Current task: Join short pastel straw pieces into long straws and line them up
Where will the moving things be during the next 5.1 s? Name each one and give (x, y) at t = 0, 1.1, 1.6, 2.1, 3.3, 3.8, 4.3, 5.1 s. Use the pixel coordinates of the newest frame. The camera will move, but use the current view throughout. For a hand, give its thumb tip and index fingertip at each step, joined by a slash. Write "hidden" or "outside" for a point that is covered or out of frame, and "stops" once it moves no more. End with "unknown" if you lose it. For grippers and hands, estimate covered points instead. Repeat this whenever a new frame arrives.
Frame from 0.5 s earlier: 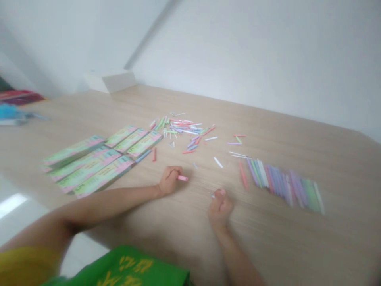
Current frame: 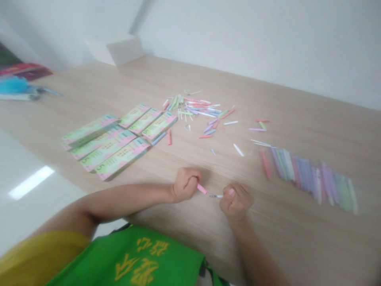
lilac-pink tube with white insert: (221, 196) (217, 188) (214, 190) (219, 205) (229, 227) (230, 227) (224, 226) (231, 224)
short light pink tube: (201, 188) (207, 173) (207, 175) (217, 191) (229, 210) (227, 206) (221, 208) (226, 205)
left hand: (197, 178)/(196, 187) (207, 172)/(208, 166) (213, 181)/(206, 178) (225, 201)/(216, 195) (228, 196)/(238, 194) (220, 193)/(225, 194) (216, 189)/(212, 192) (216, 197)/(220, 189)
right hand: (229, 189)/(225, 197) (219, 183)/(219, 190) (217, 188)/(209, 188) (229, 194)/(208, 181) (247, 183)/(215, 204) (253, 186)/(215, 203) (242, 185)/(211, 202) (248, 183)/(217, 203)

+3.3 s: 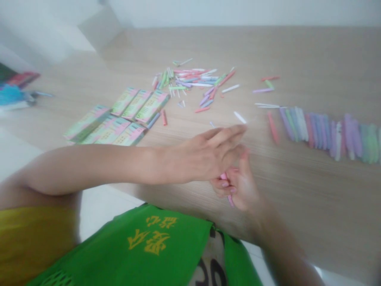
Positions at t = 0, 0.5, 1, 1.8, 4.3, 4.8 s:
lilac-pink tube with white insert: (228, 192) (227, 192) (224, 192) (235, 188) hidden hidden
left hand: (225, 163)/(235, 160) (218, 163)/(224, 163) (214, 160)/(211, 163) (215, 167)/(219, 159) (192, 129)/(197, 128) (185, 116)/(185, 119)

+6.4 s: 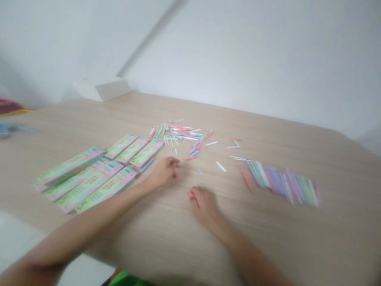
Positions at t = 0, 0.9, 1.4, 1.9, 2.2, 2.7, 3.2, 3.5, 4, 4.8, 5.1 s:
short coral-pink tube: (192, 158) (192, 158) (192, 158) (192, 158) (192, 158) (192, 158) (192, 158) (192, 158) (192, 158) (199, 167) (202, 170)
long coral-pink tube: (192, 195) (215, 179) (219, 178) (222, 177) (218, 177) (212, 178) (219, 178) (232, 174) (216, 184) (219, 177) (220, 175)
left hand: (174, 165)/(179, 164) (197, 169)/(198, 167) (203, 164)/(207, 171) (195, 166)/(201, 154) (201, 153)/(205, 143) (211, 154)/(213, 153) (231, 168)/(232, 169) (227, 170)/(226, 160) (213, 182)/(204, 181) (209, 147)/(210, 150) (200, 162)/(201, 168)
right hand: (193, 196)/(190, 200) (212, 179)/(212, 185) (218, 176)/(217, 183) (220, 178)/(215, 181) (216, 178)/(212, 179) (211, 177)/(208, 181) (216, 177)/(214, 183) (229, 172)/(225, 173) (208, 182)/(209, 182) unknown

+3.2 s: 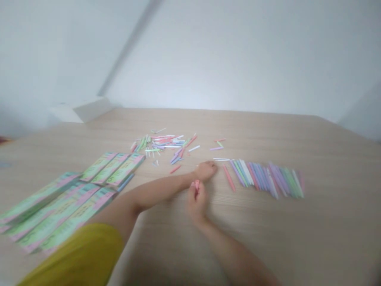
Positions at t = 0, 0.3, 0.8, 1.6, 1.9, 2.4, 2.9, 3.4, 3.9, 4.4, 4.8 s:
short coral-pink tube: (176, 169) (176, 169) (176, 169) (179, 176) (181, 179) (172, 195) (172, 195) (173, 192) (176, 195) (175, 186) (179, 193)
long coral-pink tube: (197, 185) (209, 179) (191, 193) (196, 184) (198, 181) (184, 187) (184, 189) (183, 192) (187, 194) (188, 190) (186, 189)
left hand: (213, 171)/(215, 172) (206, 174)/(206, 164) (186, 191)/(181, 191) (189, 153)/(190, 156) (176, 171)/(178, 177) (167, 190)/(172, 195) (167, 187)/(171, 194) (170, 188)/(170, 194) (174, 193)/(175, 199) (172, 184)/(174, 194) (179, 193)/(180, 200)
right hand: (193, 184)/(192, 191) (205, 177)/(203, 179) (183, 191)/(185, 192) unknown

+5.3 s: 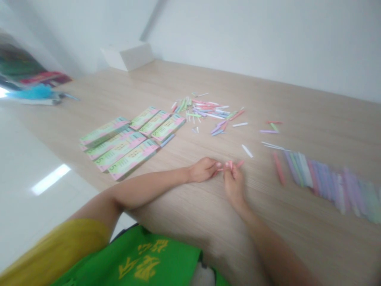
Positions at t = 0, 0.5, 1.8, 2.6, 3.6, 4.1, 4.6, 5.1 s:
long coral-pink tube: (233, 165) (231, 167) (230, 170) (245, 175) (253, 166) (251, 163) (243, 159) (231, 174)
thin white stick with dark tip: (273, 144) (273, 144) (273, 144) (273, 144) (273, 144) (256, 143) (236, 136) (226, 155)
left hand: (223, 164)/(214, 176) (220, 162)/(216, 174) (222, 173)/(211, 179) (206, 108)/(202, 110) (264, 139)/(267, 138) (250, 144)/(250, 144) (243, 136)/(239, 140) (232, 157)/(231, 160)
right hand: (226, 164)/(226, 174) (222, 163)/(216, 174) (223, 170)/(222, 178) (245, 177)/(236, 184) (262, 160)/(254, 166) (251, 159)/(246, 165) (244, 158)/(241, 161) (230, 169)/(231, 172)

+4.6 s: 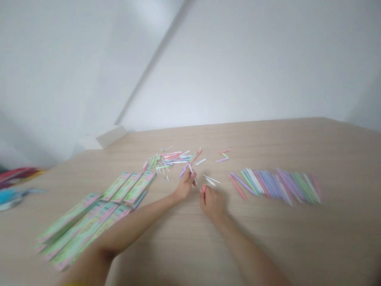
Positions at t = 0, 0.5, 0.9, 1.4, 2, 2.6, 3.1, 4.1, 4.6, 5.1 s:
long coral-pink tube: (204, 191) (197, 209) (199, 206) (199, 202) (190, 210) (186, 221) (182, 213) (195, 230) (219, 218) (250, 204)
thin white stick with dark tip: (192, 174) (187, 193) (196, 197) (195, 192) (184, 207) (180, 216) (176, 207) (200, 210) (229, 201) (278, 186)
left hand: (195, 172)/(196, 176) (185, 193)/(189, 196) (196, 202)/(196, 197) (174, 167)/(177, 170) (178, 201)/(173, 202) (173, 209)/(172, 211) (176, 208)/(176, 206) (169, 171)/(174, 176) (149, 170)/(151, 169) (166, 178)/(165, 177)
right hand: (202, 189)/(203, 193) (194, 204)/(198, 207) (196, 202)/(197, 204) (196, 199)/(199, 205) (188, 207)/(192, 209) (182, 220)/(185, 228) (181, 220)/(181, 223) (197, 216)/(200, 229) unknown

